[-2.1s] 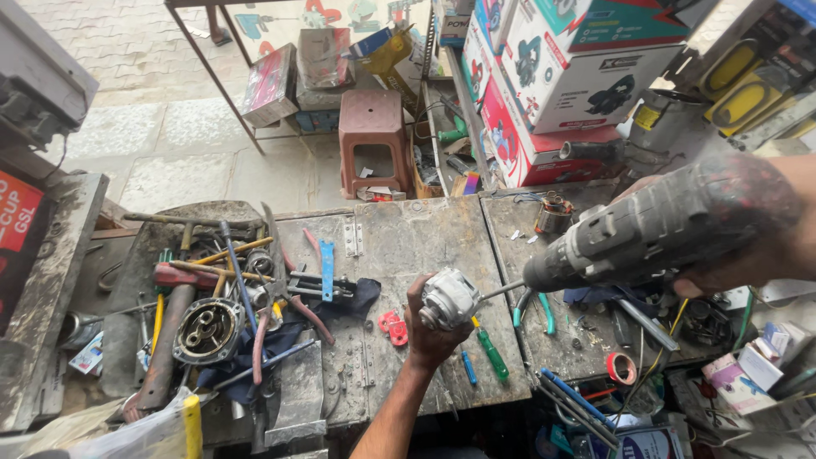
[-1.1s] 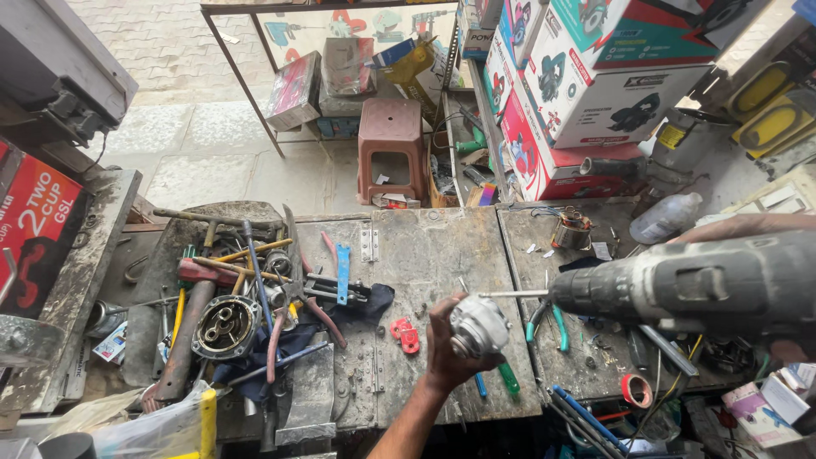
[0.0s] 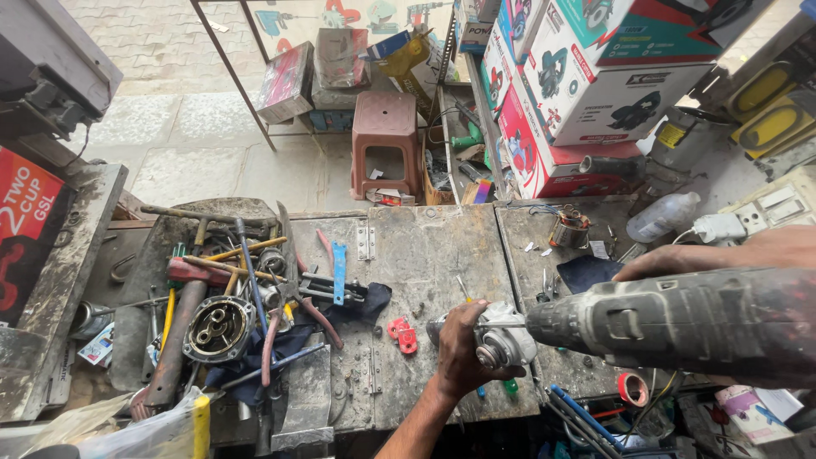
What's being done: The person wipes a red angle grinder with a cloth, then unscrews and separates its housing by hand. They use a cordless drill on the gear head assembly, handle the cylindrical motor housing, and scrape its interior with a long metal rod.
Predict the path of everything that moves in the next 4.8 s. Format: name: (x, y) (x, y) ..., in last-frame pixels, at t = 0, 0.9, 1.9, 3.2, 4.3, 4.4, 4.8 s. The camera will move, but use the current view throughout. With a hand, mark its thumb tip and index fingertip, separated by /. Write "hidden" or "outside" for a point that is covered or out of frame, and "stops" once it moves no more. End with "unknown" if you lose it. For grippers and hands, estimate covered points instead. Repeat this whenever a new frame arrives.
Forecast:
grey cordless drill: (676, 321) (684, 290) (595, 344) (654, 412) stops
red angle grinder motor housing: (454, 335) (456, 322) (449, 313) (449, 293) (472, 283) stops
silver gear head with armature: (502, 338) (470, 302) (461, 292) (454, 269) (481, 256) stops
left hand: (527, 370)/(482, 304) (500, 330)/(453, 272) (488, 318)/(441, 263) (485, 289)/(438, 251) (495, 274)/(458, 244) stops
right hand: (705, 361)/(624, 281) (650, 331)/(567, 273) (569, 358)/(585, 298) (485, 270)/(482, 263) (497, 281)/(505, 273) stops

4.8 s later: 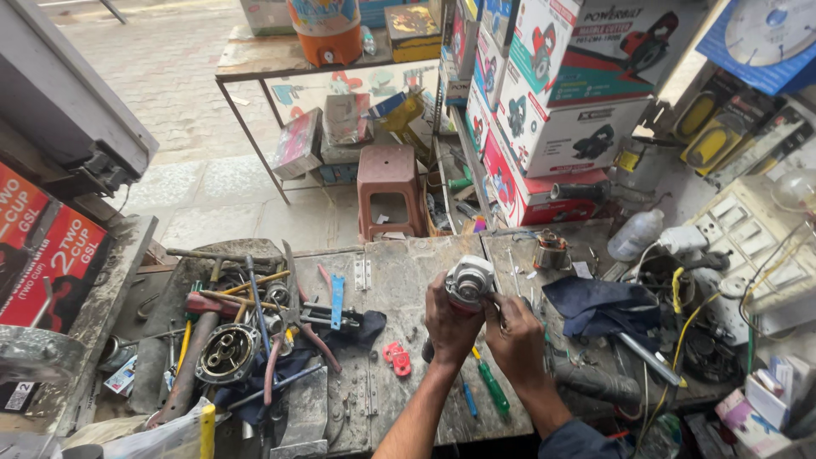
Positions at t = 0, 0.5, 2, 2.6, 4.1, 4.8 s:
grey cordless drill: (571, 375) (571, 375) (571, 375) (571, 375) (571, 375) (610, 301)
red angle grinder motor housing: (463, 306) (459, 305) (463, 317) (411, 350) (414, 366) (430, 352)
silver gear head with armature: (469, 280) (466, 280) (467, 299) (416, 323) (418, 344) (438, 334)
left hand: (486, 298)/(446, 272) (486, 297)/(443, 269) (497, 302)/(452, 273) (447, 334)/(416, 309) (450, 361)/(408, 318) (469, 356)/(433, 309)
right hand: (487, 304)/(490, 295) (488, 299)/(493, 291) (455, 278)/(455, 272) (416, 322)/(410, 308) (565, 396)/(550, 332) (615, 352)/(594, 286)

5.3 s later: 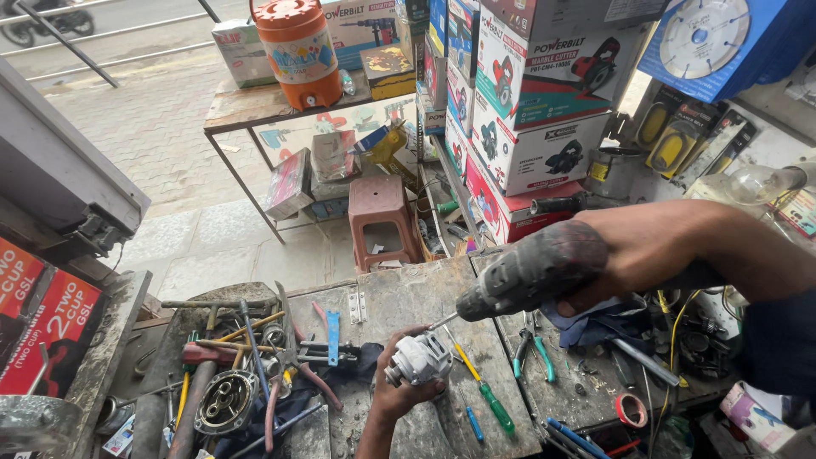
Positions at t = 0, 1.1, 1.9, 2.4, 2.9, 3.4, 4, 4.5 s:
grey cordless drill: (535, 270) (456, 240) (539, 269) (518, 338) (510, 348) stops
red angle grinder motor housing: (414, 379) (433, 380) (424, 379) (421, 379) (421, 381) (426, 381) stops
silver gear head with armature: (421, 358) (440, 360) (428, 358) stops
left hand: (442, 386)/(424, 329) (463, 384)/(438, 336) (452, 380)/(429, 335) (448, 382)/(424, 338) (450, 386)/(425, 339) (455, 382)/(425, 333) (448, 393)/(418, 340) (453, 388)/(418, 338)
right hand: (564, 323)/(511, 298) (523, 294)/(484, 285) (583, 323)/(521, 288) (542, 368)/(518, 309) (527, 359)/(501, 318) (435, 327)/(431, 326) (428, 366)/(432, 357) (437, 335)/(432, 323)

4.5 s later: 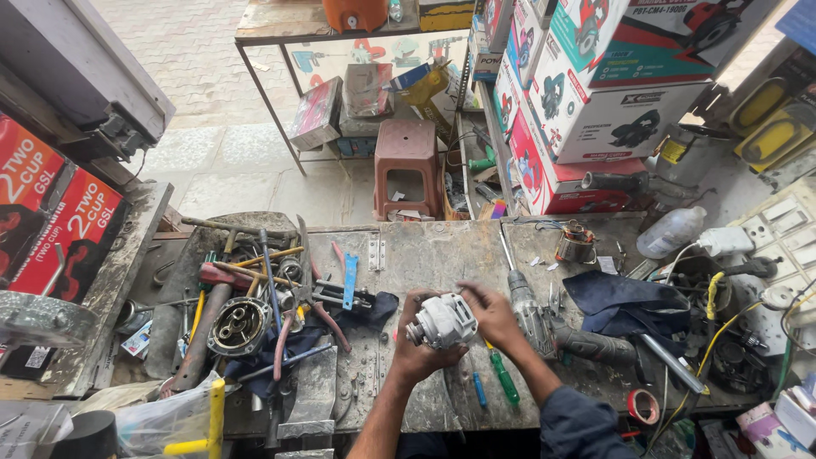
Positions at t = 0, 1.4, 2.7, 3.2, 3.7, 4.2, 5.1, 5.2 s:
red angle grinder motor housing: (440, 343) (454, 336) (450, 326) (426, 336) (421, 353) (408, 354) (443, 361) (452, 366)
silver gear head with armature: (445, 320) (466, 308) (581, 288) (566, 290) (514, 285) (475, 281) (466, 276) (467, 278)
left hand: (466, 351)/(438, 295) (490, 344)/(464, 295) (479, 346)/(444, 298) (460, 351)/(417, 307) (452, 369)/(411, 322) (438, 368)/(394, 323) (471, 380)/(434, 329) (479, 386)/(442, 334)
right hand: (457, 295)/(452, 282) (448, 316)/(451, 291) (660, 258)/(611, 251) (630, 260)/(588, 257) (547, 236)/(517, 248) (466, 230)/(456, 259) (469, 255)/(468, 246) (478, 260)/(475, 250)

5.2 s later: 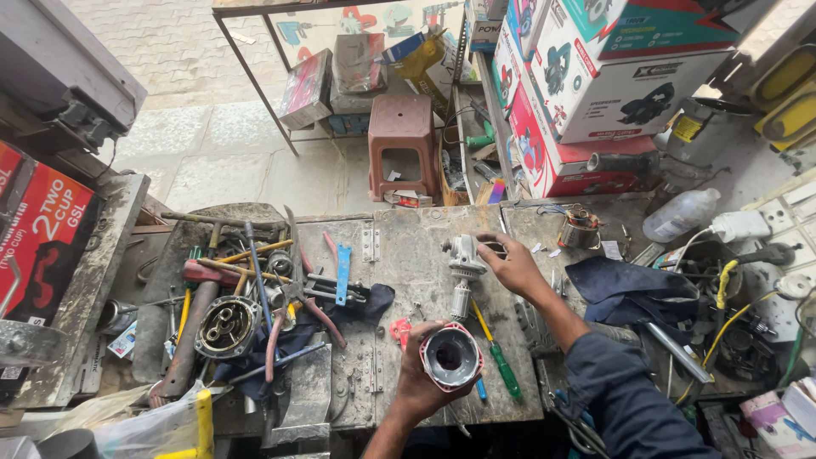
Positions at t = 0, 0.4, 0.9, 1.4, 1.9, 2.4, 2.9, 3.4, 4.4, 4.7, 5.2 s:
red angle grinder motor housing: (450, 357) (459, 381) (457, 389) (458, 382) (489, 377) (412, 319) (405, 302) (410, 299) (414, 298) (420, 301) (416, 304)
green and yellow screwdriver: (493, 348) (493, 348) (493, 348) (493, 348) (493, 348) (493, 348) (492, 349) (513, 370) (510, 366) (512, 368) (506, 353)
left hand: (478, 375)/(440, 324) (486, 399)/(450, 343) (485, 405)/(454, 350) (484, 401)/(450, 345) (500, 385)/(481, 345) (443, 321)/(414, 294) (420, 283)/(395, 262) (424, 281)/(408, 261) (435, 285)/(407, 263) (445, 301)/(412, 275) (445, 308)/(411, 287)
right hand: (476, 245)/(473, 234) (514, 303)/(505, 293) (509, 357)/(506, 351) (486, 422)/(483, 393) (489, 422)/(489, 385) (515, 334)/(514, 327) (482, 348)/(493, 332) (523, 390)/(513, 361) (520, 382)/(510, 356) (512, 379)/(516, 351) (499, 366)/(499, 348)

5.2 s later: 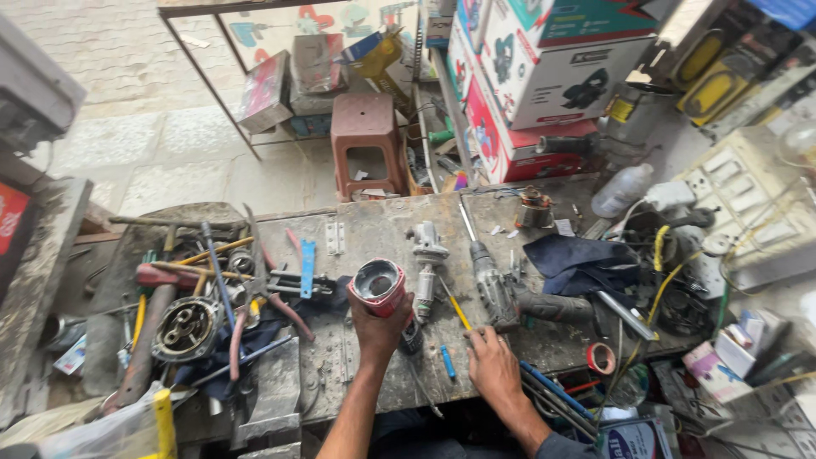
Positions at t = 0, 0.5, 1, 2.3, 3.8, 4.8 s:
red angle grinder motor housing: (383, 296) (382, 298) (383, 295) (398, 287) (422, 312) (412, 299)
dark blue cloth: (575, 265) (575, 265) (548, 259) (543, 282) stops
long dark metal rod: (176, 223) (176, 223) (176, 223) (176, 223) (165, 231) (93, 232)
left hand: (411, 297)/(377, 280) (410, 298)/(375, 279) (411, 298)/(373, 277) (427, 296)/(384, 275) (180, 226)/(169, 228) (52, 203)/(49, 210)
right hand: (468, 350)/(467, 333) (560, 282)/(571, 264) (555, 272)/(559, 253) (506, 282)/(527, 260) (403, 346)/(411, 298) (398, 331)/(403, 286)

